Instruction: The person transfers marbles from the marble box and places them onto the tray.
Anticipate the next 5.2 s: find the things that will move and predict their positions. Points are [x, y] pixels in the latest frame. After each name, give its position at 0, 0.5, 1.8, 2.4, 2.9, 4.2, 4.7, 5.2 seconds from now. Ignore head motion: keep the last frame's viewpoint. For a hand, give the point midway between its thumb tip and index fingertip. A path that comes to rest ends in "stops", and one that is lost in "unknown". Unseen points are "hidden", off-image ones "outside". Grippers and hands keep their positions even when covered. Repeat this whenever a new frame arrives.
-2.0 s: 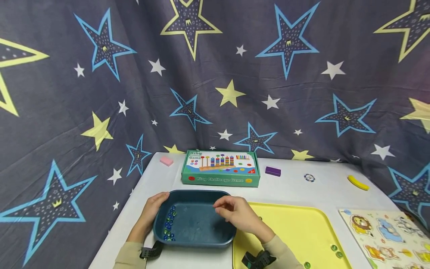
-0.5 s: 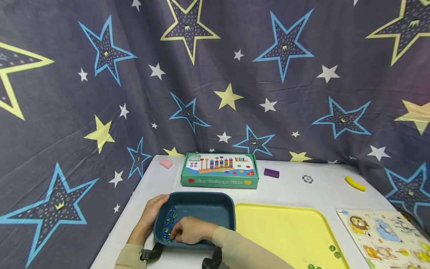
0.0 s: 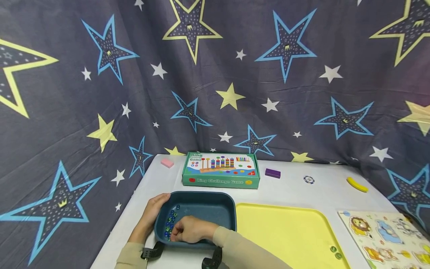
blue glass marble: hidden [176, 235] [248, 207] [246, 213] [247, 214] [311, 260] stops
right hand: [179, 243] [182, 238] [253, 207] [252, 213] [253, 212] [194, 226] [178, 235] [176, 239]

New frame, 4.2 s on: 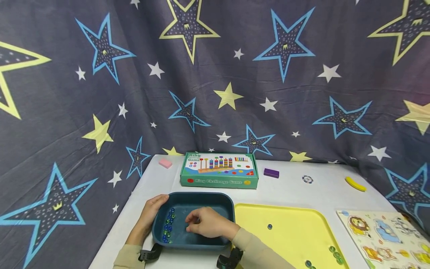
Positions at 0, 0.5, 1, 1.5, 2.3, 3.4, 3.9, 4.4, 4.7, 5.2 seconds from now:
green glass marble: hidden hidden hidden [168, 241] [184, 224] [244, 203] [244, 213] [244, 216] [246, 215] [320, 263]
right hand: [192, 228] [176, 237] [174, 241] [176, 245] [189, 226] [251, 204] [251, 214] [250, 217] [250, 216] [244, 199]

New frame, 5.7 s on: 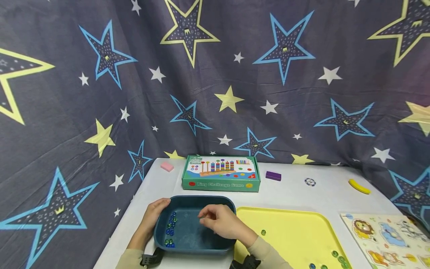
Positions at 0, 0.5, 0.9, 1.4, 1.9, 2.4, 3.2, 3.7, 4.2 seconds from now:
blue glass marble: hidden hidden hidden hidden hidden [169, 246] [210, 210] [238, 203] [252, 212]
right hand: [205, 220] [186, 240] [184, 246] [178, 250] [176, 250] [179, 249] [218, 213] [245, 203] [259, 212]

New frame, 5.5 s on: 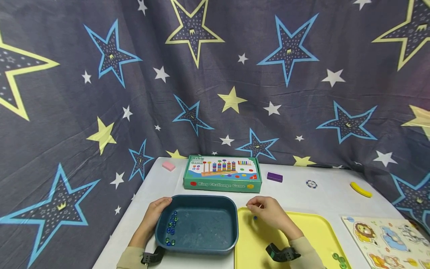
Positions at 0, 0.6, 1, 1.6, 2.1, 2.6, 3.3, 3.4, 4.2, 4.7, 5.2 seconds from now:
green glass marble: hidden hidden hidden hidden hidden [169, 243] [192, 223] [197, 222] [245, 200] [248, 214] [246, 218]
right hand: [254, 208] [212, 217] [193, 233] [181, 239] [177, 245] [177, 248] [198, 225] [203, 224] [249, 203] [254, 215] [252, 220]

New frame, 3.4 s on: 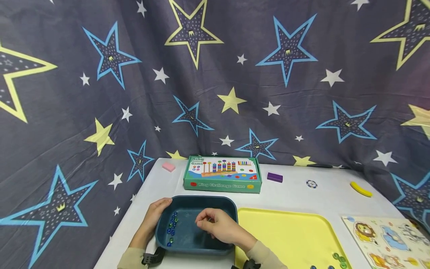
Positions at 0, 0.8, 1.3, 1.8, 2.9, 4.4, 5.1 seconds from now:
green glass marble: [197, 223] [244, 201] [248, 214] [246, 218] [253, 225] [253, 225] hidden
right hand: [203, 225] [249, 203] [254, 216] [252, 220] [244, 203] [176, 241] [179, 249]

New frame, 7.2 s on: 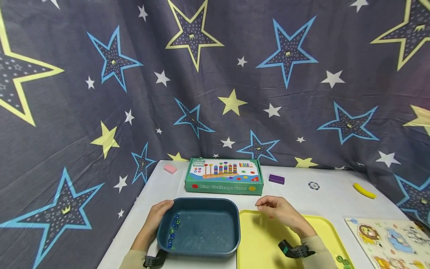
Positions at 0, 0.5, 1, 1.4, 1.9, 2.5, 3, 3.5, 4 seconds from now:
blue glass marble: [258, 206] [252, 213] [250, 221] [252, 222] [258, 226] [272, 235] [272, 235] [272, 235] hidden
right hand: [264, 208] [259, 216] [256, 222] [257, 218] [237, 211] [200, 231] [186, 238] [179, 246] [179, 250]

